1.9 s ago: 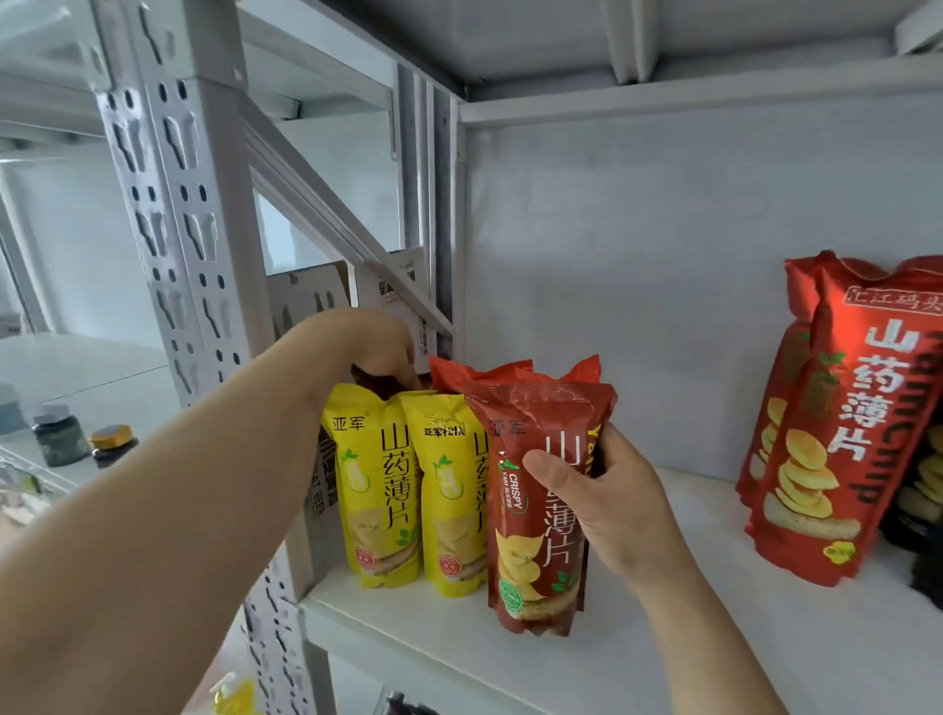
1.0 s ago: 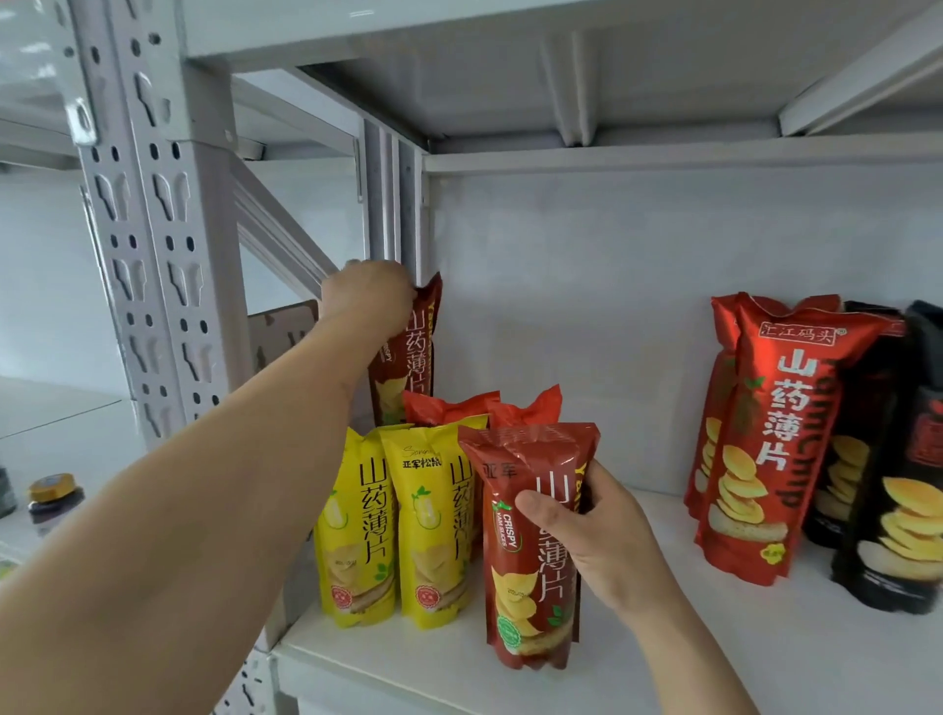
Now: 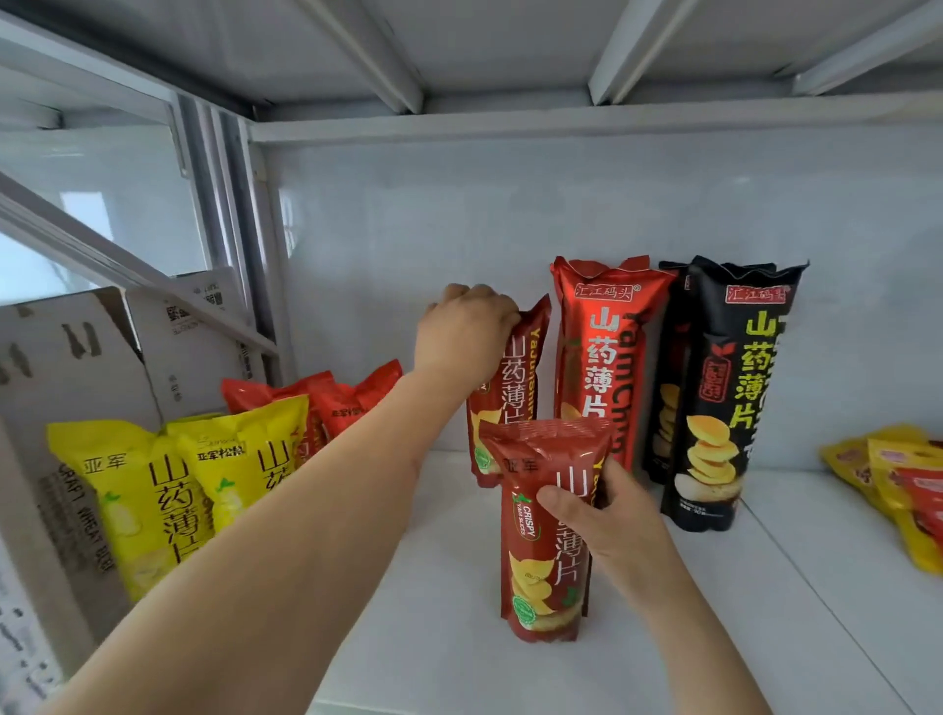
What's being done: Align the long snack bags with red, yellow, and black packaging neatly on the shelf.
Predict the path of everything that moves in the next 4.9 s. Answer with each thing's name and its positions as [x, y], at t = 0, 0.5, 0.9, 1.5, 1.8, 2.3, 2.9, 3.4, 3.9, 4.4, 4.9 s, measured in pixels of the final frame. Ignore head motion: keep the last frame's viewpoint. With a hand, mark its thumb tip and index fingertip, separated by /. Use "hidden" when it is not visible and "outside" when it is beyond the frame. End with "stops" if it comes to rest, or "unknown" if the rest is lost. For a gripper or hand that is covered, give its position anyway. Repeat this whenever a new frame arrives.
dark red yam chip bag: [547, 531] [550, 536] [528, 516] [508, 485] [505, 472] [507, 436] [517, 420] [510, 423] [516, 419] stops
dark red yam chip bag: [505, 386] [506, 433] [490, 448] [477, 424] [476, 399] [488, 364] [501, 352] stops
yellow yam chip bag: [248, 464] [248, 464] [248, 464] [248, 464] [248, 464] [248, 464] [248, 464] [248, 464] [248, 464] [248, 464] [264, 504]
left hand: [508, 306]/[506, 312] [530, 394]/[493, 346] [477, 382]/[484, 395] [514, 491]/[481, 422] [513, 481]/[483, 419] [513, 441]/[486, 407] [522, 439]/[496, 416] [499, 459]/[476, 442] [436, 529]/[434, 508] [219, 558]/[218, 540] [151, 517]/[108, 500]
right hand: [532, 485]/[549, 448] [535, 524]/[558, 467] [504, 542]/[545, 488] [498, 548]/[548, 490] [493, 534]/[534, 489] [496, 498]/[535, 467] [518, 486]/[551, 463] [513, 504]/[524, 491] [469, 545]/[470, 524] [309, 586]/[331, 539] [223, 590]/[283, 504]

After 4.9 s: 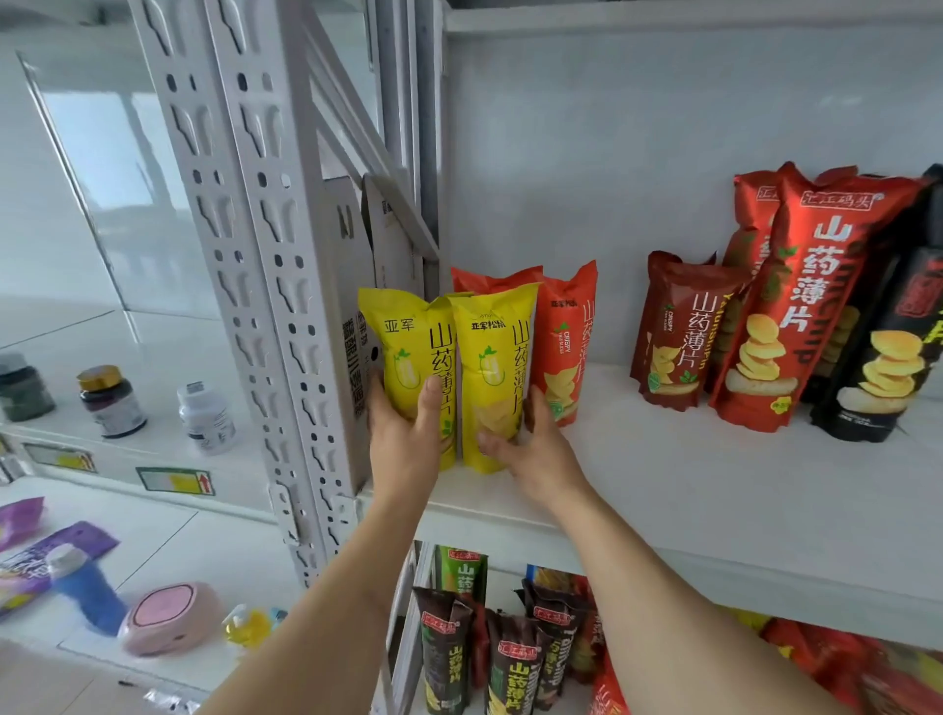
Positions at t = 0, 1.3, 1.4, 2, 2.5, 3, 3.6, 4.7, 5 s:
yellow yam chip bag: [413, 372] [648, 372] [660, 370] [635, 332] [624, 299] [609, 272] [601, 262] [597, 277] [597, 277]
yellow yam chip bag: [494, 377] [707, 414] [704, 413] [670, 386] [652, 368] [623, 344] [614, 331] [630, 327] [627, 329]
left hand: [433, 374]/[372, 363] [661, 369]/[608, 350] [701, 386]/[616, 349] [728, 430]/[643, 366] [701, 376]/[612, 324] [658, 346]/[609, 315] [641, 323]/[600, 305] [635, 354]/[584, 343] [540, 360]/[536, 365]
right hand: [475, 440]/[508, 379] [681, 481]/[725, 418] [675, 478]/[720, 416] [657, 474]/[681, 416] [643, 435]/[659, 401] [610, 398]/[624, 373] [604, 383]/[618, 369] [620, 403]/[620, 394] [575, 381]/[586, 367]

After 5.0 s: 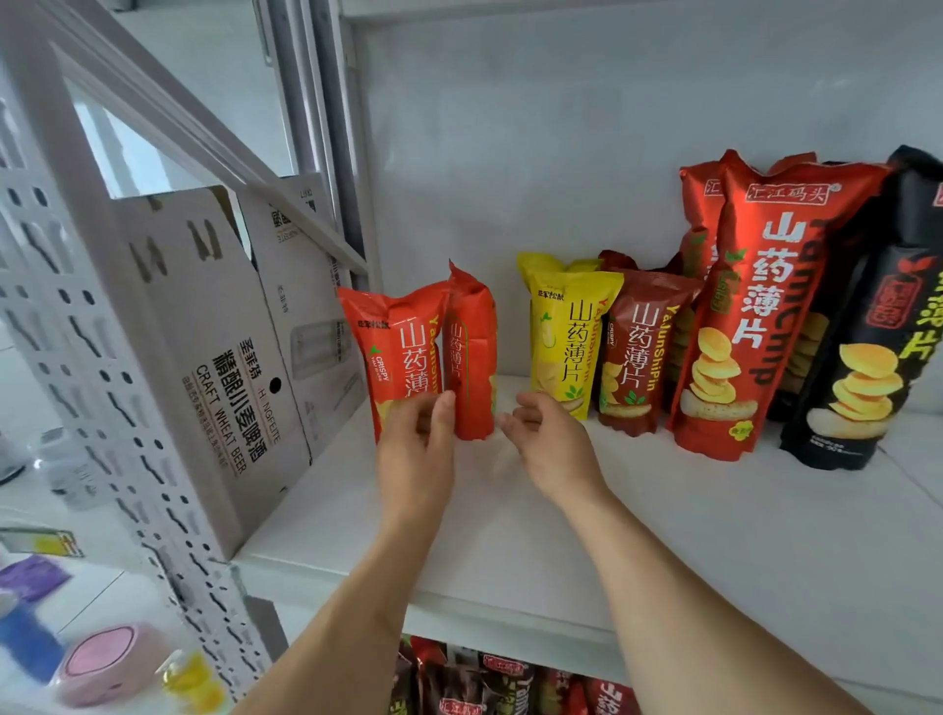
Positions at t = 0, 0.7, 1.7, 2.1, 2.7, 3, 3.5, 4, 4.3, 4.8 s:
bright red yam chip bag: [401, 358] [396, 367] [383, 369] [382, 368] [372, 371] [375, 371] [396, 373] [427, 375] [447, 361] [479, 339]
bright red yam chip bag: [470, 354] [475, 352] [460, 362] [466, 366] [473, 351] [469, 355] [472, 345] [465, 289] [474, 276] [496, 264]
left hand: [446, 392]/[446, 397] [405, 359]/[384, 339] [385, 361]/[378, 346] [380, 357]/[378, 346] [371, 362]/[371, 349] [373, 364]/[373, 350] [396, 366]/[401, 352] [420, 355]/[431, 331] [442, 343]/[455, 330] [474, 325]/[475, 321]
right hand: [498, 411]/[516, 393] [447, 367]/[483, 355] [454, 375]/[465, 384] [454, 396]/[468, 381] [439, 379]/[478, 358] [448, 381]/[473, 366] [452, 374]/[496, 368] [433, 439]/[491, 386] [433, 422]/[472, 398] [469, 402]/[504, 385]

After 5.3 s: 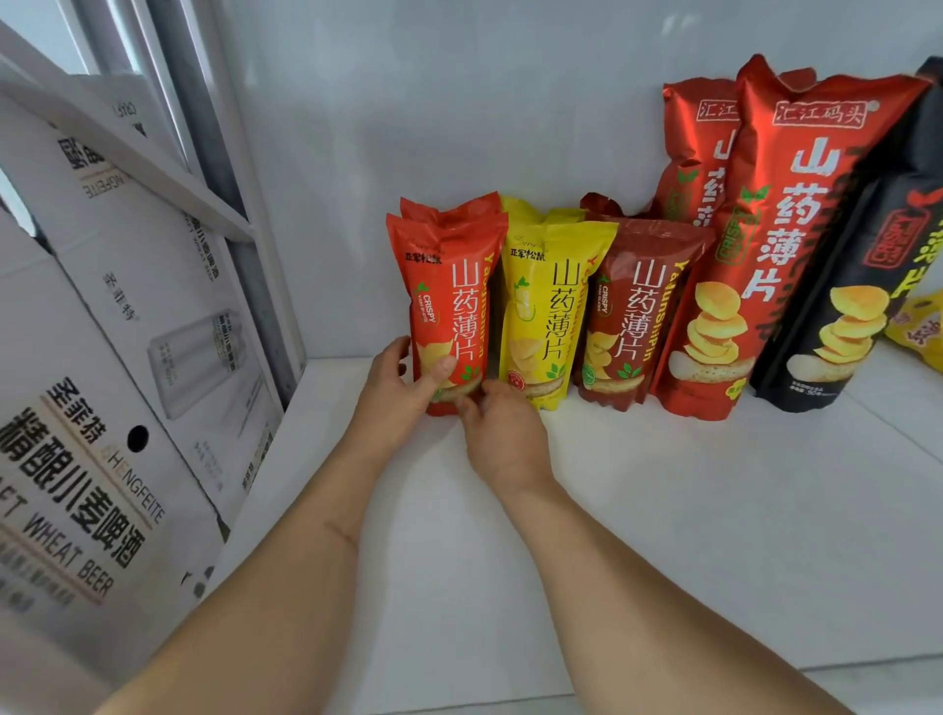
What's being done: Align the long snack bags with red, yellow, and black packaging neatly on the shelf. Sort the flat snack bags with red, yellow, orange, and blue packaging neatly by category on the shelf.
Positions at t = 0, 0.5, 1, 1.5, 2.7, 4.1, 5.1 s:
bright red yam chip bag: [449, 310] [458, 339] [458, 339] [458, 339] [458, 339] [458, 339] hidden
pair of flat red snack packets: hidden outside outside outside outside [908, 327] [937, 350]
left hand: [459, 353]/[421, 335] [467, 417]/[437, 408] [829, 492]/[784, 464] outside outside outside/[942, 344] outside
right hand: [461, 395]/[473, 391] [559, 456]/[560, 449] [908, 505]/[881, 493] outside outside [942, 304]/[927, 325] outside

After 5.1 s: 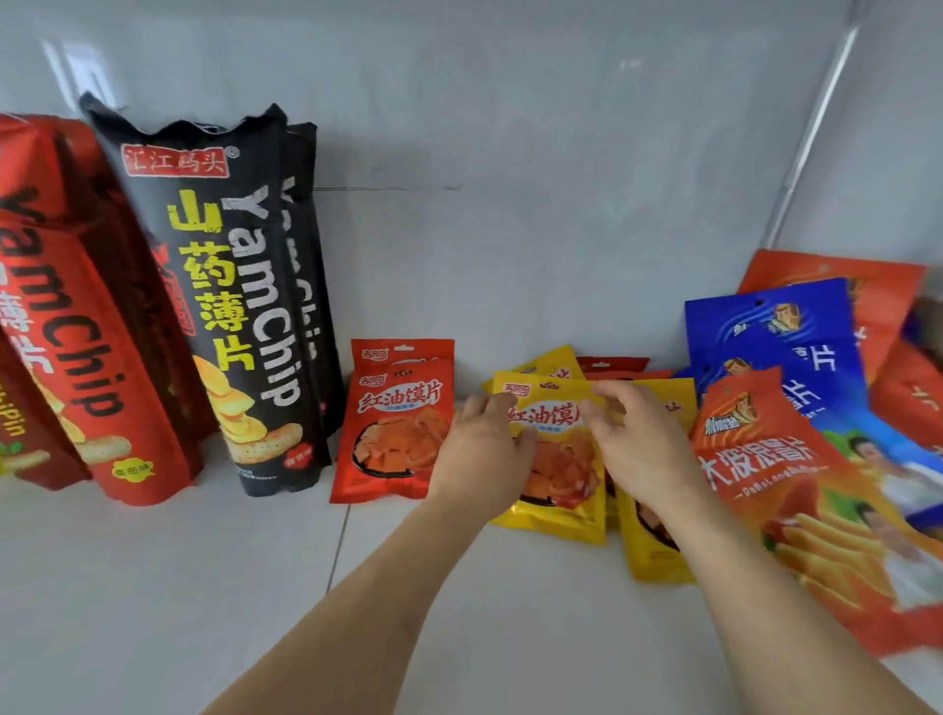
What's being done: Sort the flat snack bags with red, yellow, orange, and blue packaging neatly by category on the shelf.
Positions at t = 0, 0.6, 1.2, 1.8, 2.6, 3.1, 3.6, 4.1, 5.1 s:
pair of flat yellow snack packets: [554, 450] [560, 440] [569, 427] [505, 428] [496, 413] [526, 359] [491, 360] [492, 358] [463, 360]
flat yellow snack packet: [657, 509] [657, 509] [657, 509] [621, 511] [618, 474] [556, 477] [525, 470] [531, 471] [518, 456]
flat yellow snack packet: hidden hidden hidden [607, 403] [607, 403] [607, 403] [658, 502] [653, 490] [589, 536]
left hand: [527, 420]/[512, 389] [548, 425]/[509, 403] [543, 391]/[529, 401] [458, 385]/[474, 390] [454, 377]/[459, 382] [503, 377]/[514, 383] [478, 387]/[484, 380] [478, 387]/[485, 383] [451, 386]/[456, 383]
right hand: [580, 398]/[589, 383] [579, 410]/[598, 382] [600, 386]/[595, 392] [625, 438]/[667, 416] [649, 389]/[646, 402] [596, 396]/[595, 415] [648, 407]/[676, 399] [660, 393]/[706, 375] [617, 430]/[605, 430]

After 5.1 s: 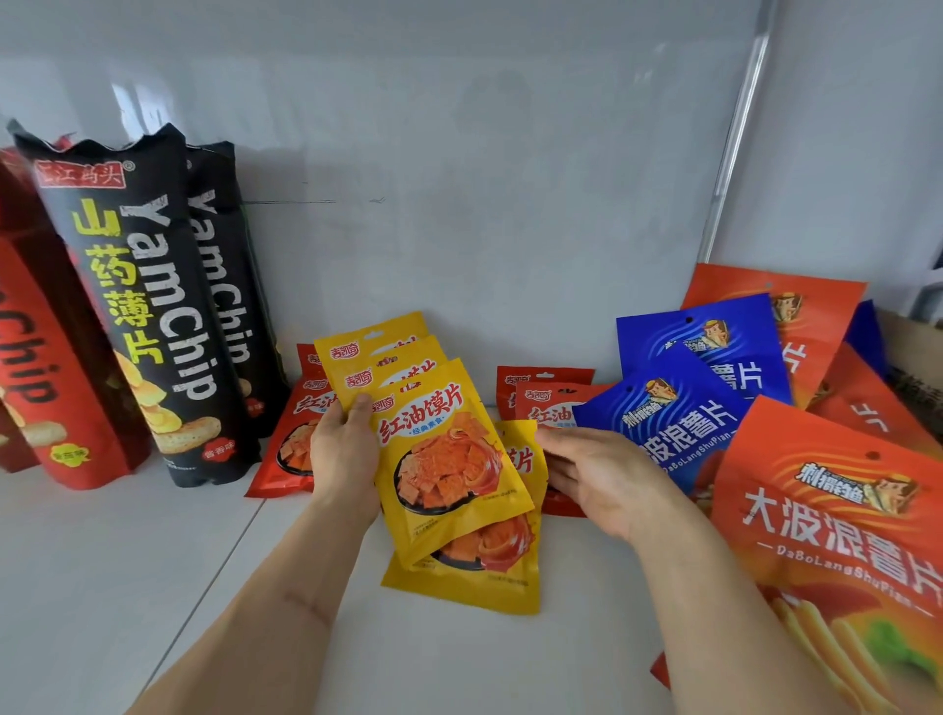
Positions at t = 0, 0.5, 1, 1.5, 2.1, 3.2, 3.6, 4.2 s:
pair of flat yellow snack packets: [383, 363] [383, 363] [364, 345] [407, 345] [418, 342] [434, 348] [427, 355] [427, 355]
flat yellow snack packet: [445, 461] [437, 464] [417, 455] [418, 387] [419, 374] [460, 391] [402, 400] [402, 400]
flat yellow snack packet: [486, 543] [519, 493] [586, 439] [462, 495] [440, 472] [445, 481] stops
left hand: [367, 388]/[373, 385] [365, 389]/[371, 384] [342, 371]/[355, 369] [380, 369]/[395, 374] [404, 378]/[407, 380] [430, 383]/[418, 358] [535, 388]/[527, 363] [542, 371]/[540, 380]
right hand: [529, 436]/[521, 437] [535, 433]/[529, 437] [624, 371]/[630, 366] [495, 410]/[492, 422] [434, 431]/[494, 379] [525, 414]/[528, 414] [574, 413]/[575, 418] [581, 398]/[586, 402]

